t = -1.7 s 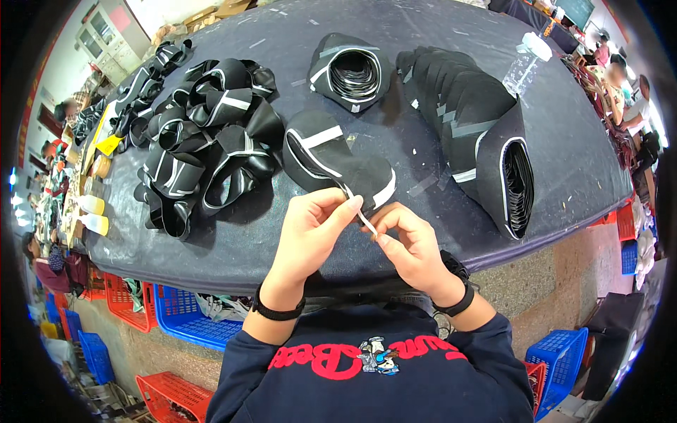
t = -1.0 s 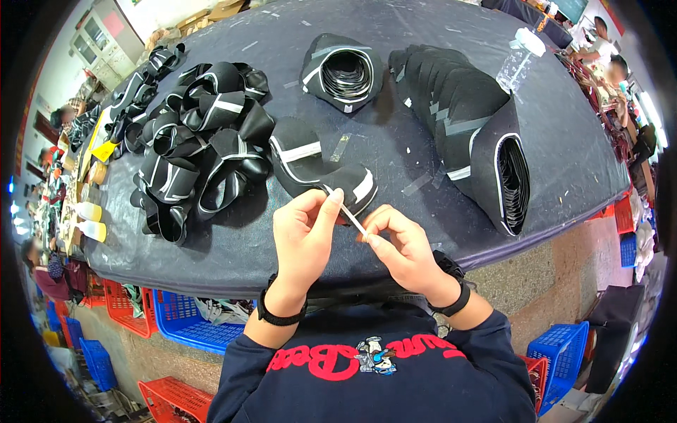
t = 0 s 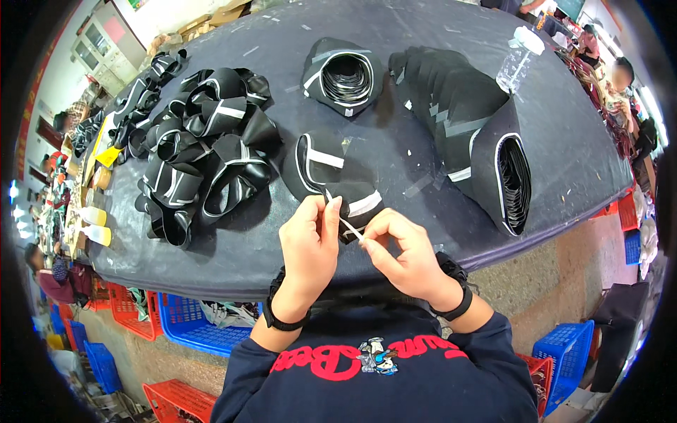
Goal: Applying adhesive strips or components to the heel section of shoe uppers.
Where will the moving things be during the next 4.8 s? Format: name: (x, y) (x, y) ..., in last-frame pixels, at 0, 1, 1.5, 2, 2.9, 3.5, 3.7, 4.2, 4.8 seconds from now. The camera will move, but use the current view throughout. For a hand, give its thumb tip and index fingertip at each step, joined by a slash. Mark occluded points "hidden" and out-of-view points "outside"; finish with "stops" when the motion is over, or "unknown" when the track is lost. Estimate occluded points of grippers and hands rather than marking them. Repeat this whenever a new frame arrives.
black shoe upper with white tape trim: (331, 180) (344, 204) (326, 198) (337, 217) (330, 208) (330, 212) (331, 211) (329, 209) (323, 204)
left hand: (336, 201)/(331, 215) (355, 227)/(323, 168) (351, 226)/(359, 200) (369, 247)/(373, 224) (342, 226)/(341, 208) (349, 230)/(349, 219) (345, 227)/(346, 216) (338, 220)/(342, 216) (339, 213)/(341, 214)
right hand: (366, 245)/(368, 240) (396, 236)/(390, 219) (374, 275)/(379, 264) (394, 180)/(398, 173) (373, 248)/(379, 234) (374, 218)/(366, 207) (368, 208)/(361, 204) (360, 229)/(365, 222) (362, 255)/(360, 249)

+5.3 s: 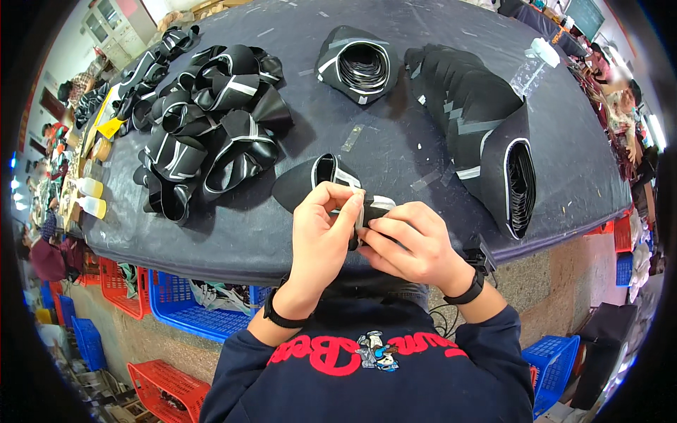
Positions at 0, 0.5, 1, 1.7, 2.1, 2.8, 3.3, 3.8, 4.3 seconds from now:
black shoe upper with white tape trim: (330, 182) (329, 181) (333, 180) (341, 200) (347, 209) (348, 207) (368, 218) stops
left hand: (359, 197)/(359, 198) (363, 197)/(362, 199) (356, 188)/(358, 189) (364, 256)/(345, 236) (355, 273)/(343, 261) (355, 272)/(342, 260) (351, 281)/(342, 269) (342, 271)/(342, 245) (352, 278)/(343, 272)
right hand: (373, 246)/(370, 235) (381, 244)/(378, 238) (380, 248)/(379, 245) (370, 228)/(371, 224) (366, 240)/(369, 232) (365, 243)/(373, 240) (380, 235)/(373, 216) (367, 272)/(379, 270) (367, 274)/(375, 272)

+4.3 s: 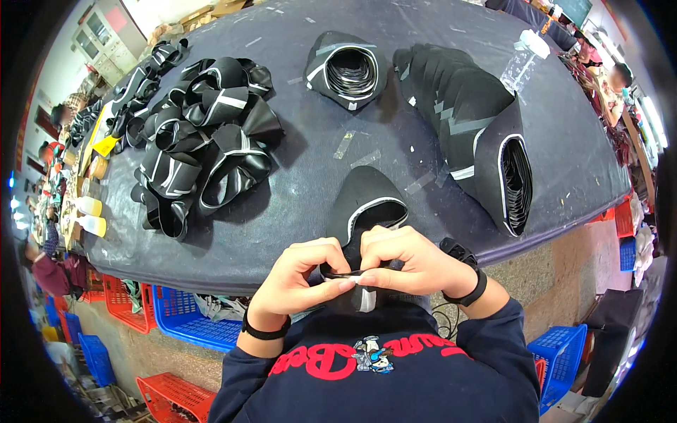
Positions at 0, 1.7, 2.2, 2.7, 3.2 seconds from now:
black shoe upper with white tape trim: (366, 224) (360, 23) (355, 83) (388, 117) (376, 126)
left hand: (349, 285)/(339, 280) (327, 49)/(339, 31) (360, 167)/(373, 154) (350, 170)/(389, 164) (374, 102)/(365, 79)
right hand: (362, 282)/(371, 278) (379, 252)/(383, 237) (376, 248)/(382, 237) stops

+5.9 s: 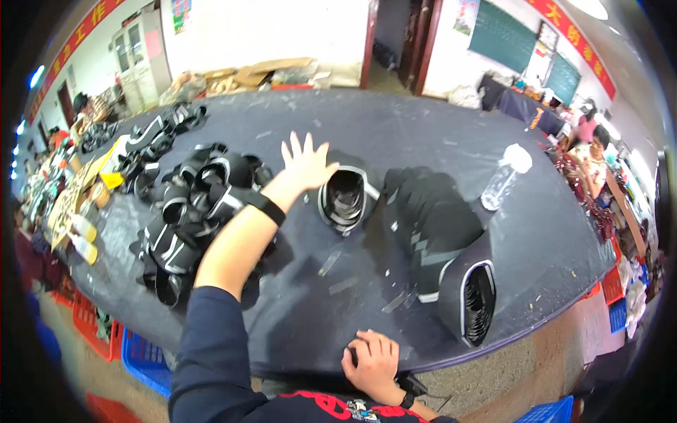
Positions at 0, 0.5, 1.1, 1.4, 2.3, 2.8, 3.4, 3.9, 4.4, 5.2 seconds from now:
black shoe upper with white tape trim: (228, 263) (228, 262) (322, 332) (329, 338) (325, 341) (323, 334) (321, 326) (296, 311) (293, 321) (294, 328)
left hand: (333, 165)/(323, 142) (252, 289)/(241, 265) (289, 331)/(293, 330) (295, 334)/(308, 336) (319, 380)/(328, 367) (318, 360)/(327, 351) (332, 343)/(328, 339) (290, 313)/(311, 327) (283, 309)/(302, 327) (288, 315)/(293, 340)
right hand: (349, 352)/(356, 346) (350, 351)/(357, 345) (324, 353)/(320, 337) (336, 348)/(322, 339) (362, 374)/(355, 361) (357, 361)/(353, 347) (348, 365)/(349, 362) (334, 365)/(338, 363) (325, 370)/(323, 368) (323, 355)/(325, 353)

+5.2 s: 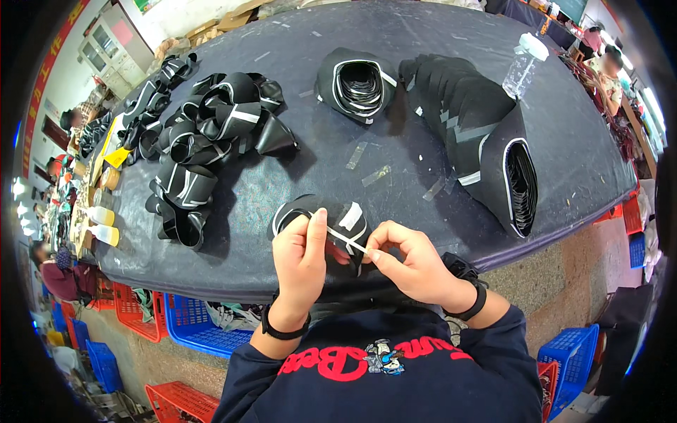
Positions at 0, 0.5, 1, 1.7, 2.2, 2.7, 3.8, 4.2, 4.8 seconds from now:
black shoe upper with white tape trim: (330, 227) (326, 224) (339, 243) (338, 241) (348, 243) (365, 247) (349, 241) (354, 246) (345, 234)
left hand: (320, 210)/(331, 241) (339, 229)/(326, 242) (313, 221)/(325, 200) (354, 253)/(348, 231) (357, 262)/(354, 241) (376, 275)/(368, 255) (355, 245)/(353, 236) (359, 245)/(359, 241) (337, 219)/(335, 218)
right hand: (368, 255)/(369, 252) (376, 261)/(377, 260) (377, 244)/(372, 225) (387, 263)/(375, 243) (396, 251)/(404, 241) (397, 201)/(400, 195) (357, 269)/(366, 260) (367, 235)/(373, 221) (355, 248)/(357, 241)

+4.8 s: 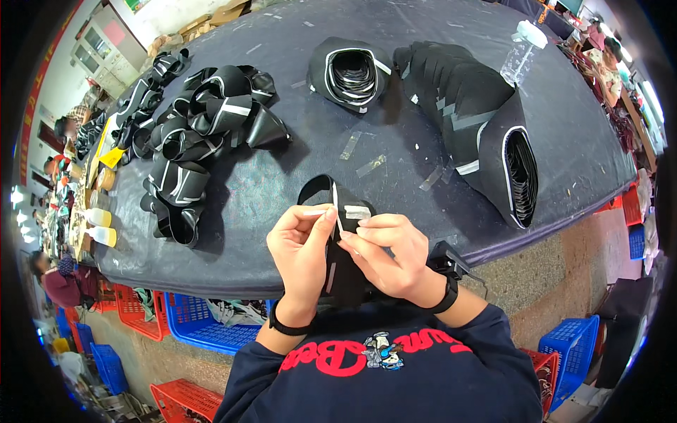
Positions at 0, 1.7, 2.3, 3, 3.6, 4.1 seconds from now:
black shoe upper with white tape trim: (338, 227) (343, 219) (350, 230) stops
left hand: (330, 211)/(328, 210) (337, 201)/(335, 198) (350, 209)/(337, 198) (362, 255)/(344, 233) (361, 255)/(357, 240) (354, 249)/(352, 240)
right hand: (350, 242)/(352, 234) (348, 245)/(349, 237) (369, 235)/(373, 217) (369, 227)/(365, 219) (377, 245)/(363, 227) (386, 230)/(379, 209)

